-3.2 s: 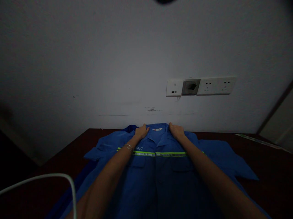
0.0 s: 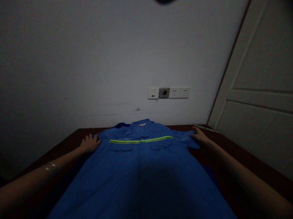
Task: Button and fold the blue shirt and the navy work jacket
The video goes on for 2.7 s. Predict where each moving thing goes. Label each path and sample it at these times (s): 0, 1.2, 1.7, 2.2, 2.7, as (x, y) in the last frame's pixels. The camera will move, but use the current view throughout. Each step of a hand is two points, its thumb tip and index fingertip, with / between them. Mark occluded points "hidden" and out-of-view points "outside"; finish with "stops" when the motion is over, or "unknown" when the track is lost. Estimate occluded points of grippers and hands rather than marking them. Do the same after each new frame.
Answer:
blue shirt with reflective stripe: (140, 169) (142, 177) (141, 172) (141, 181) (142, 183)
left hand: (101, 140)/(97, 136) outside unknown
right hand: (190, 134)/(192, 128) (184, 144)/(187, 150) (189, 143)/(190, 145) (193, 153)/(195, 152) (213, 196)/(208, 181)

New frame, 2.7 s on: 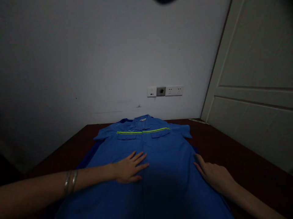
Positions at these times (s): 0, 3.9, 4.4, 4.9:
left hand: (140, 181)/(150, 165) (133, 134)/(133, 134) (116, 129)/(116, 130) (119, 127)/(119, 128)
right hand: (196, 164)/(194, 156) (151, 139)/(150, 134) (139, 140)/(136, 136) (109, 146)/(108, 146)

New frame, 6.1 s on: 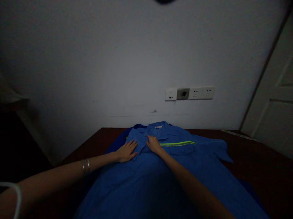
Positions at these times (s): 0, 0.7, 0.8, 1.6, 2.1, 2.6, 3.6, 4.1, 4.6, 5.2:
blue shirt with reflective stripe: (159, 172) (159, 172) (159, 173) (159, 171) (158, 170) (167, 179) (163, 164) (154, 162) (155, 167) (156, 164)
left hand: (137, 153)/(138, 144) (140, 159)/(142, 148) (140, 159)/(142, 148) (142, 136)/(142, 134) (147, 135)/(147, 133) (215, 160)/(213, 156) (228, 160)/(231, 162) (201, 143)/(200, 137) (184, 146)/(185, 144) (188, 147)/(187, 150)
right hand: (148, 141)/(147, 137) (150, 140)/(146, 135) (150, 140)/(147, 134) (226, 146)/(223, 143) (226, 147)/(226, 145) (219, 136)/(225, 137) (220, 140)/(218, 138) (203, 124)/(201, 122) (176, 125)/(177, 126) (192, 131)/(193, 135)

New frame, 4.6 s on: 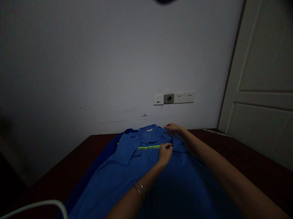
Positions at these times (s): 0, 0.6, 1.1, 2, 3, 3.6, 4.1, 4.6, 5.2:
blue shirt with reflective stripe: (146, 170) (147, 167) (148, 165) (149, 171) (146, 168) (145, 168) (146, 167) (145, 169) (144, 170)
left hand: (172, 147)/(173, 145) (175, 147)/(175, 150) (176, 150)/(174, 149) unknown
right hand: (165, 128)/(166, 129) (179, 133)/(180, 136) (177, 134)/(177, 133) (178, 132)/(179, 131) (164, 137)/(163, 135) (162, 133)/(164, 133) (166, 137)/(164, 135) (165, 147)/(163, 141) (162, 146)/(163, 141)

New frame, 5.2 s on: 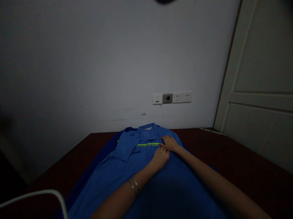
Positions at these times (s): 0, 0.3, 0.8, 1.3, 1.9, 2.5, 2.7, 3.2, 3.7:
blue shirt with reflective stripe: (143, 166) (145, 166) (148, 166) (147, 165) (148, 170) (148, 170) (148, 170) (148, 170) (149, 173)
left hand: (168, 155)/(168, 153) (172, 156)/(172, 155) (178, 161)/(179, 160) (175, 163)/(178, 157) (140, 150)/(138, 144) unknown
right hand: (161, 144)/(161, 139) (162, 144)/(162, 137) (162, 146)/(159, 138) (163, 141)/(161, 136) (161, 148)/(159, 141) (163, 150)/(160, 143) (162, 147)/(160, 142) (151, 146)/(150, 140) (153, 146)/(151, 139)

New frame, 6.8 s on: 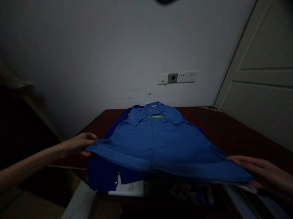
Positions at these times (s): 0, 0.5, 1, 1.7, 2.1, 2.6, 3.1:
blue shirt with reflective stripe: (153, 140) (153, 129) (155, 121) (155, 117) (154, 121) stops
left hand: (98, 142)/(99, 140) (108, 117)/(109, 120) (112, 105)/(111, 110) (127, 100)/(126, 104) (132, 105)/(131, 109) (133, 107)/(131, 108) (131, 108)/(130, 109)
right hand: (236, 163)/(227, 160) (225, 142)/(216, 134) (209, 115)/(208, 117) (186, 98)/(184, 100) (180, 105)/(179, 107) (178, 107)/(179, 109) (177, 107)/(179, 108)

